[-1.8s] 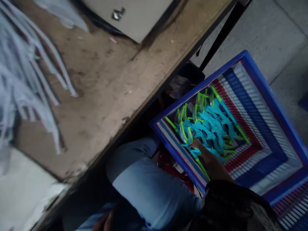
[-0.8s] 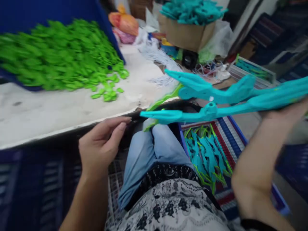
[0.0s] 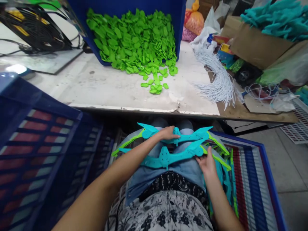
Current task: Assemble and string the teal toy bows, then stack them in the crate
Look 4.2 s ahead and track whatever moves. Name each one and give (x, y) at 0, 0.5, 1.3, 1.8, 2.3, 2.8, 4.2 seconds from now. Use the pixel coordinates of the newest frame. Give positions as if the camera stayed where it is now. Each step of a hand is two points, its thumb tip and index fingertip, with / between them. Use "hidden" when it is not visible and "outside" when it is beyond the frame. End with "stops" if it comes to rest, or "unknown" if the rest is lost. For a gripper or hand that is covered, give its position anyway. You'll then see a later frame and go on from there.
teal toy bow with green tips: (176, 135) (173, 130) (175, 131) (176, 129) (175, 129) (176, 128) (174, 132)
small green plastic cap: hidden hidden (186, 129) (180, 136) (178, 134) stops
left hand: (179, 136)/(174, 129) (176, 129)/(171, 122) (170, 136)/(173, 124) (175, 129)/(173, 129) (177, 131)/(172, 130) (176, 132)/(172, 129) (175, 126)/(175, 127)
right hand: (208, 144)/(202, 146) (174, 101)/(169, 98) (185, 130)/(187, 127) (180, 137)/(182, 136) (174, 133)/(177, 134) (173, 134)/(177, 136) (177, 129)/(174, 131)

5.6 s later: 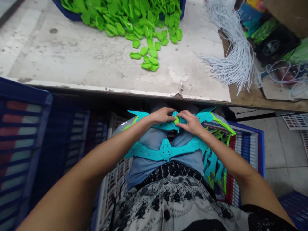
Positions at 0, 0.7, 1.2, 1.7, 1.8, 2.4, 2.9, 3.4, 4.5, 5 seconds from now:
teal toy bow with green tips: (166, 150) (166, 150) (165, 149) (168, 149) (168, 150) (168, 149) (168, 149) (168, 147) (172, 145) (173, 145)
small green plastic cap: hidden hidden (157, 65) (175, 73) (177, 71) (169, 68) (170, 76) (174, 78) (173, 146) (173, 139)
left hand: (178, 119)/(178, 115) (178, 119)/(177, 113) (165, 145)/(166, 138) (172, 146)/(171, 137) (172, 146)/(171, 137) (171, 146)/(171, 137) (171, 145)/(170, 136) (170, 145)/(171, 136) (175, 143)/(175, 137) (174, 157)/(176, 140)
right hand: (176, 124)/(175, 116) (174, 118)/(175, 113) (155, 70)/(157, 69) (175, 67)/(179, 70) (176, 64)/(180, 71) (168, 62)/(168, 63) (168, 80)/(167, 71) (173, 86)/(172, 79) (170, 148)/(174, 139) (170, 103)/(170, 104)

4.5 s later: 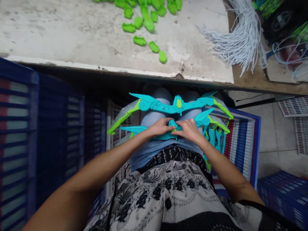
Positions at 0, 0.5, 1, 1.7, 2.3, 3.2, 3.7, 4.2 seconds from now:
teal toy bow with green tips: (173, 130) (173, 129) (174, 126) (177, 131) (175, 131) (179, 131) (175, 129) (177, 129)
small green plastic cap: (174, 130) (173, 124) hidden hidden hidden hidden hidden hidden
small green plastic cap: (154, 47) (154, 47) (159, 34) (179, 133) (177, 132) (176, 130) stops
left hand: (176, 127)/(176, 122) (175, 140)/(176, 125) (173, 136)/(175, 119) (184, 120)/(178, 130) (182, 119)/(177, 128) (175, 136)/(179, 128) (175, 134)/(180, 128) (176, 109)/(175, 98)
right hand: (171, 132)/(174, 124) (171, 83)/(170, 86) (161, 35)/(158, 37) (178, 131)/(174, 132) (176, 130)/(174, 126) (177, 138)/(178, 125) (242, 73)/(244, 72) unknown

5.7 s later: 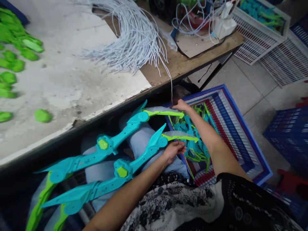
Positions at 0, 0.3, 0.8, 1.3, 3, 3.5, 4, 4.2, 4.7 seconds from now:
small green plastic cap: (122, 171) (121, 171) (122, 172) (124, 172) (122, 172) (125, 170) (126, 172) stops
white bow string: hidden (175, 83) (182, 93) (173, 91) (166, 161) (157, 167) (147, 174) stops
white bow string: hidden hidden hidden hidden hidden hidden (164, 56) (170, 76) (171, 84)
left hand: (186, 143)/(186, 144) (186, 143)/(185, 144) (193, 145)/(193, 144) (194, 145)/(196, 145) (162, 166)/(157, 176) unknown

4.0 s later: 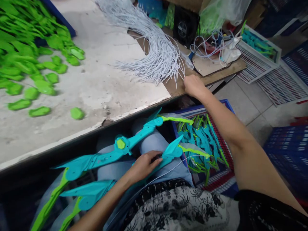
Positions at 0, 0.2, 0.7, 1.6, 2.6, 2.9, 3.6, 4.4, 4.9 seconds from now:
teal toy bow with green tips: (122, 146) (122, 146) (123, 144) (124, 143) (130, 142) (127, 140) (128, 140) (69, 186) (26, 215)
white bow string: (182, 74) (186, 90) (185, 96) (158, 133) (82, 204) (13, 230) (30, 216) (53, 226) outside
left hand: (163, 159)/(165, 155) (164, 149)/(166, 149) (186, 127)/(188, 126) (133, 142)/(132, 146) outside/(36, 224) outside outside outside outside
right hand: (182, 83)/(183, 86) (195, 108)/(194, 108) (197, 124)/(196, 124) (192, 126)/(193, 113) (123, 152)/(107, 150) (121, 150)/(112, 147) (122, 149)/(114, 146) outside unknown

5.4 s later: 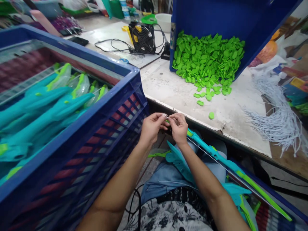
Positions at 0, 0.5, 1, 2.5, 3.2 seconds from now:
teal toy bow with green tips: (213, 153) (214, 154) (214, 155) (213, 161) (213, 161)
teal toy bow with green tips: (198, 180) (198, 180) (198, 180) (203, 173) (202, 187)
small green plastic cap: hidden hidden (215, 151) (214, 159) (214, 159)
white bow string: (188, 187) (188, 187) (188, 187) (181, 186) (200, 211)
white bow string: (219, 164) (223, 167) (228, 177) (207, 179) (207, 179)
left hand: (168, 116)/(166, 116) (168, 116)/(164, 119) (171, 120)/(171, 120) (164, 183)/(161, 187) (171, 178)/(170, 178)
right hand: (169, 117)/(168, 119) (169, 119)/(164, 116) (172, 118)/(170, 121) (159, 154)/(154, 148) (164, 162)/(163, 150)

